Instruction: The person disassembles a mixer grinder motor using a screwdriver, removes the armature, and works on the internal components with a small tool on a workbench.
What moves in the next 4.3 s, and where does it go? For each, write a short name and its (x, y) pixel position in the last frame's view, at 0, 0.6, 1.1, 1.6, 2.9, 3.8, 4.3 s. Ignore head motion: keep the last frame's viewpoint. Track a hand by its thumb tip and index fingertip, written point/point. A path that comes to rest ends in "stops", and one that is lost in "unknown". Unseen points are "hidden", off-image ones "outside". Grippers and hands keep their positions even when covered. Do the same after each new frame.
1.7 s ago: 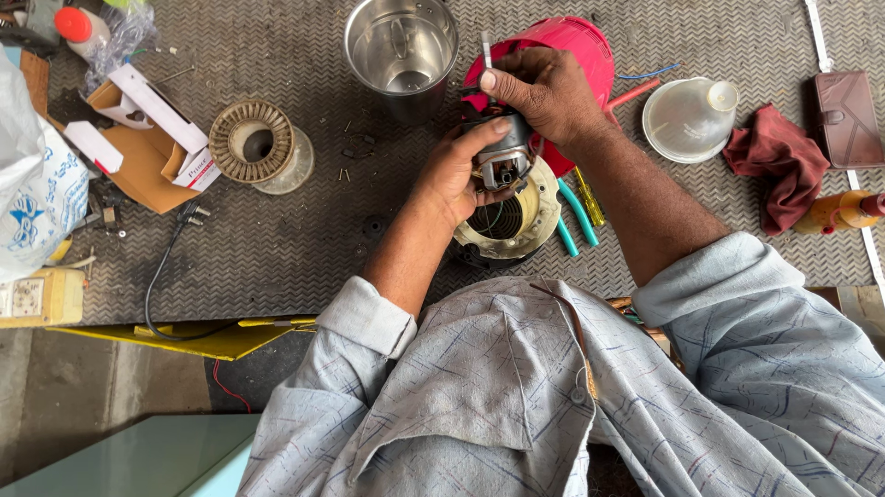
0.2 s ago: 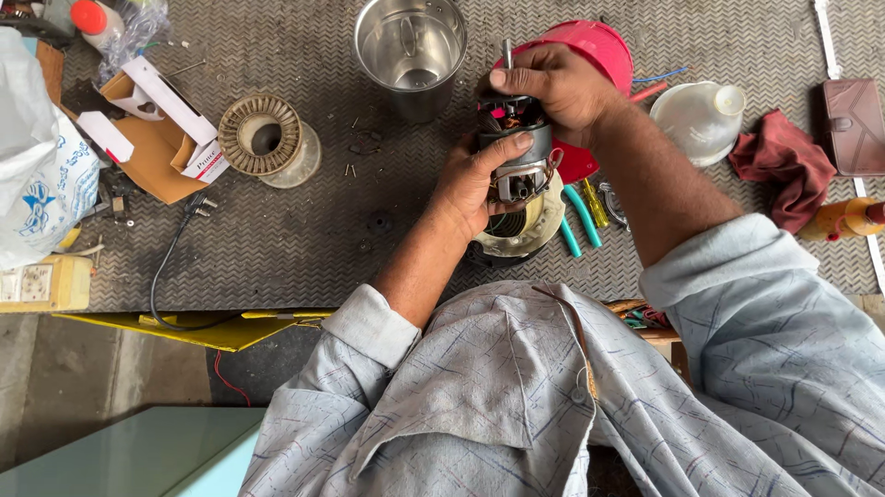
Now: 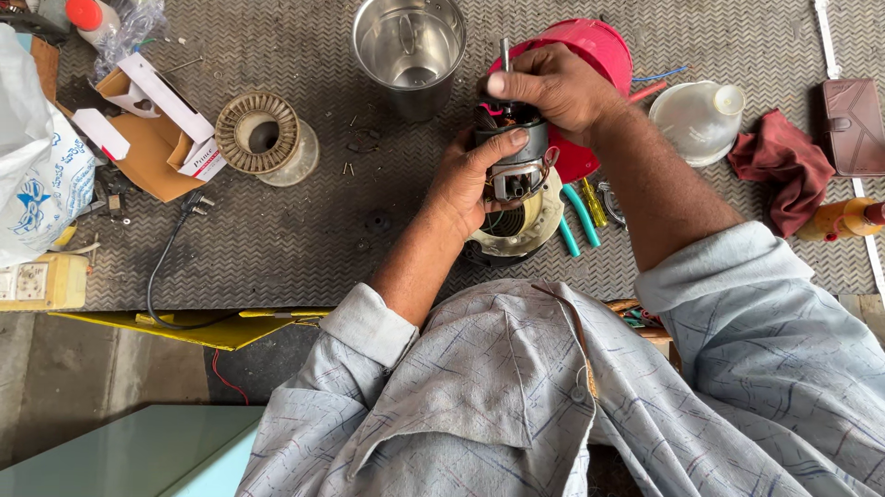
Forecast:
yellow screwdriver: (592, 202) (592, 202) (592, 202) (592, 202) (579, 187) (555, 229) (552, 230)
left hand: (518, 135)/(512, 125) (495, 125)/(506, 118) (481, 129)/(509, 139) (479, 129)/(506, 135) (489, 137)/(500, 128) (472, 122)/(514, 133) (476, 127)/(512, 132)
right hand: (488, 82)/(490, 92) (553, 93)/(557, 102) (528, 199)/(519, 209) (521, 202)/(521, 211) (589, 203)/(590, 216) (561, 243)/(550, 242) (557, 241)/(544, 244)

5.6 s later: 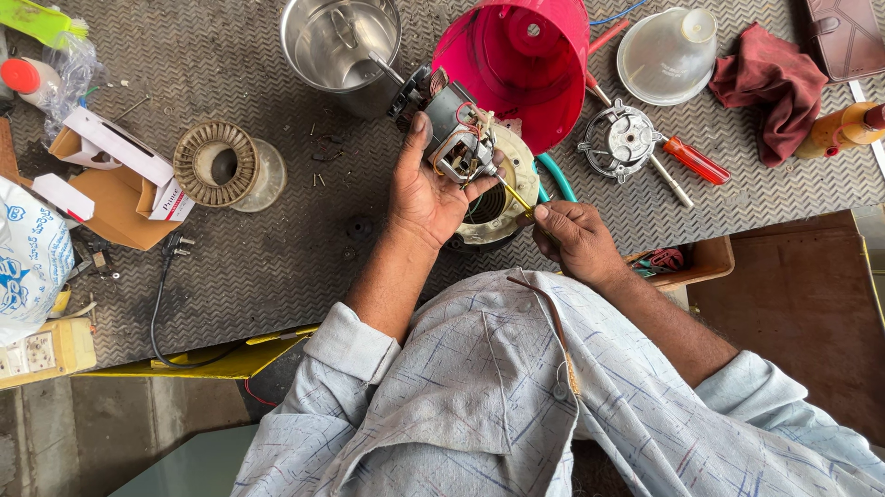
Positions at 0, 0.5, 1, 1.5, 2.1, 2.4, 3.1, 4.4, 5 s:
left hand: (414, 119)/(463, 112) (412, 118)/(462, 113) (411, 120)/(459, 111) (419, 131)/(457, 116) (405, 125)/(460, 115) (407, 126)/(459, 116) (410, 129)/(462, 118) (410, 132)/(456, 116) (428, 135)/(461, 117)
right hand: (540, 209)/(530, 232) (542, 207)/(525, 225) (538, 207)/(526, 229) (542, 204)/(524, 226) (540, 208)/(520, 229) (537, 210)/(524, 227) (531, 214)/(529, 228) (523, 211)/(541, 198) (530, 212)/(543, 209)

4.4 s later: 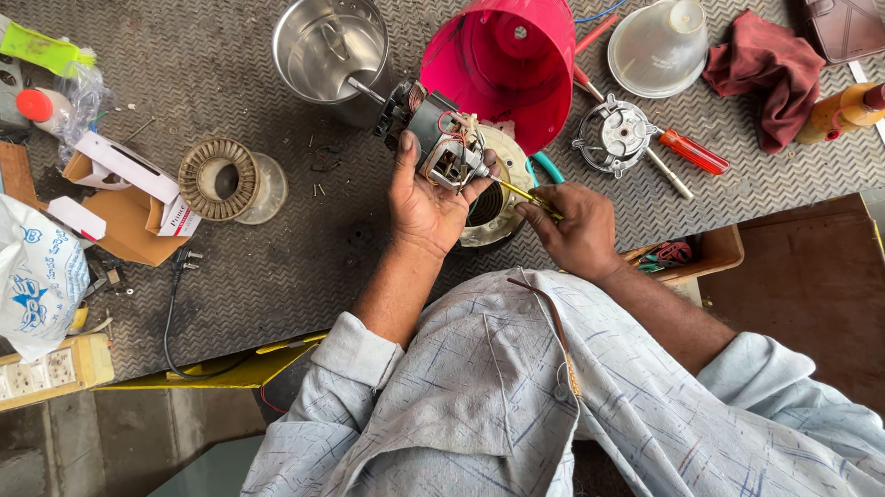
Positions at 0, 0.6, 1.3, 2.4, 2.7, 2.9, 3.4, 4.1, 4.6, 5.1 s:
electric mixer motor with shaft: (438, 133) (440, 132) (433, 134) (440, 134) (450, 141) stops
yellow screwdriver: (532, 200) (523, 198) (524, 197) (552, 188) stops
left hand: (402, 137)/(447, 118) (419, 140)/(452, 120) (415, 138)/(433, 116) (441, 138)/(444, 118) (455, 143)/(456, 124) (454, 147)/(461, 125) (454, 144)/(456, 121) (458, 144)/(452, 114) (457, 145)/(450, 118) (465, 172)/(443, 120)
right hand: (519, 210)/(537, 196) (527, 211)/(540, 207) (529, 209)/(543, 205) (562, 120)/(589, 100) (439, 49)/(430, 15) (433, 110)/(423, 94) (430, 114)/(437, 96) (431, 115)/(431, 91) (430, 120)/(438, 89) (452, 146)/(439, 99)

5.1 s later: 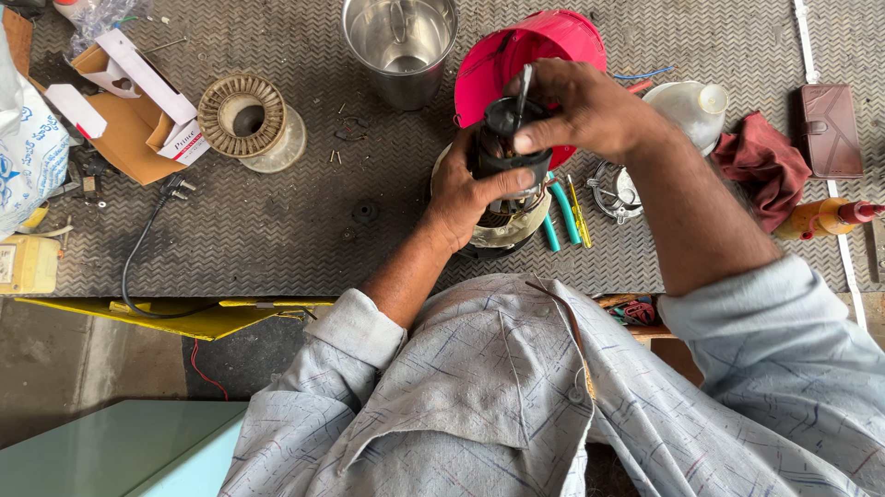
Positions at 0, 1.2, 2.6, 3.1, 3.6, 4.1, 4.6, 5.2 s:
electric mixer motor with shaft: (512, 149) (527, 196) (522, 196) (536, 200) (493, 178) (498, 175) (508, 174) (491, 176)
round metal motor end bracket: (617, 191) (617, 191) (617, 191) (617, 191) (617, 191) (691, 154) (709, 177) (634, 193)
left hand: (524, 176)/(506, 126) (536, 246)/(513, 154) (527, 246)/(511, 160) (546, 251)/(523, 161) (506, 225)/(478, 144) (510, 219)/(487, 141) (518, 215)/(500, 139) (503, 217)/(476, 143)
right hand: (518, 150)/(511, 106) (553, 239)/(520, 158) (587, 236)/(537, 140) (687, 143)/(692, 142) (657, 163)/(665, 159) (709, 160)/(701, 136) (746, 163)/(705, 151) (639, 201)/(650, 161)

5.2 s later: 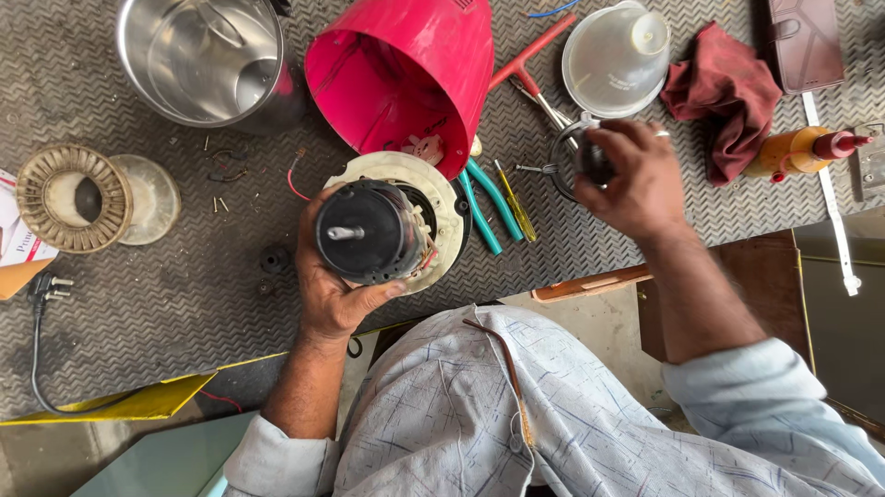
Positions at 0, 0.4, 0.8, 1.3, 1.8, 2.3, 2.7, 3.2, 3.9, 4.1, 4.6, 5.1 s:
electric mixer motor with shaft: (369, 232) (369, 238) (366, 244) (366, 234) (381, 243) (407, 236) (416, 235) (404, 249) (402, 252) (403, 253) (397, 251) (385, 263)
pink plastic mixer housing: (401, 80) (401, 80) (341, 67) (352, 59) stops
left hand: (395, 285)/(341, 189) (394, 293)/(344, 192) (392, 298)/(339, 196) (395, 288)/(335, 191) (408, 299)/(355, 195) (433, 290)/(375, 191) (447, 288)/(375, 195) (438, 298)/(371, 206) (434, 301)/(368, 211) (437, 299)/(364, 215) (434, 302)/(366, 210) (432, 305)/(366, 210)
right hand: (584, 181)/(592, 128) (456, 160)/(504, 55) (423, 27)/(428, 8) (458, 139)/(454, 123) (467, 114)/(463, 85) (455, 80)/(451, 59) (548, 149)/(550, 155) (443, 266)/(427, 255) (464, 225)/(459, 214) (436, 275)/(437, 261) (420, 285)/(425, 273) (426, 282)/(407, 257)

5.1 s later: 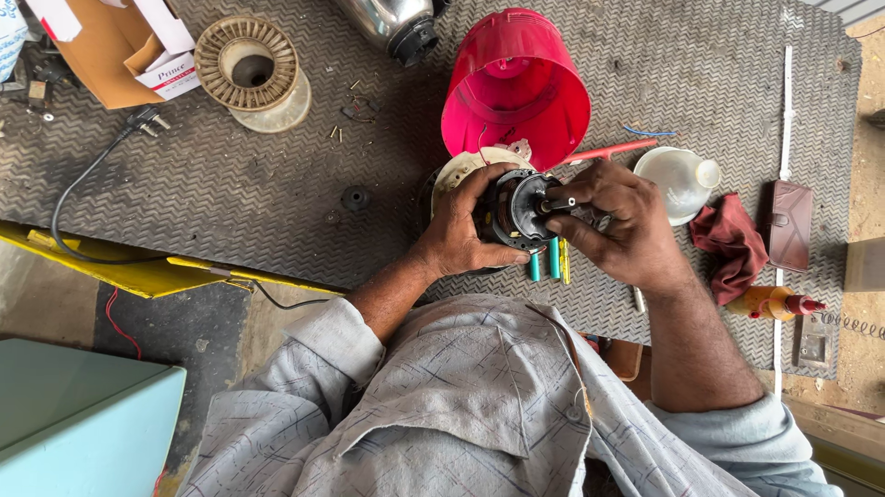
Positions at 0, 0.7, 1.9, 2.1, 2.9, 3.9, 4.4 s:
electric mixer motor with shaft: (520, 208) (520, 208) (536, 187) stops
left hand: (529, 259)/(520, 171) (533, 254)/(518, 169) (551, 231)/(514, 153) (549, 231)/(519, 158) (549, 230)/(527, 162) (549, 232)/(527, 166) (543, 239)/(528, 160)
right hand: (552, 227)/(556, 200) (541, 246)/(543, 176) (564, 190)/(572, 164) (569, 199)/(569, 163) (571, 200)/(570, 161) (562, 187)/(586, 168) (616, 165)/(576, 171)

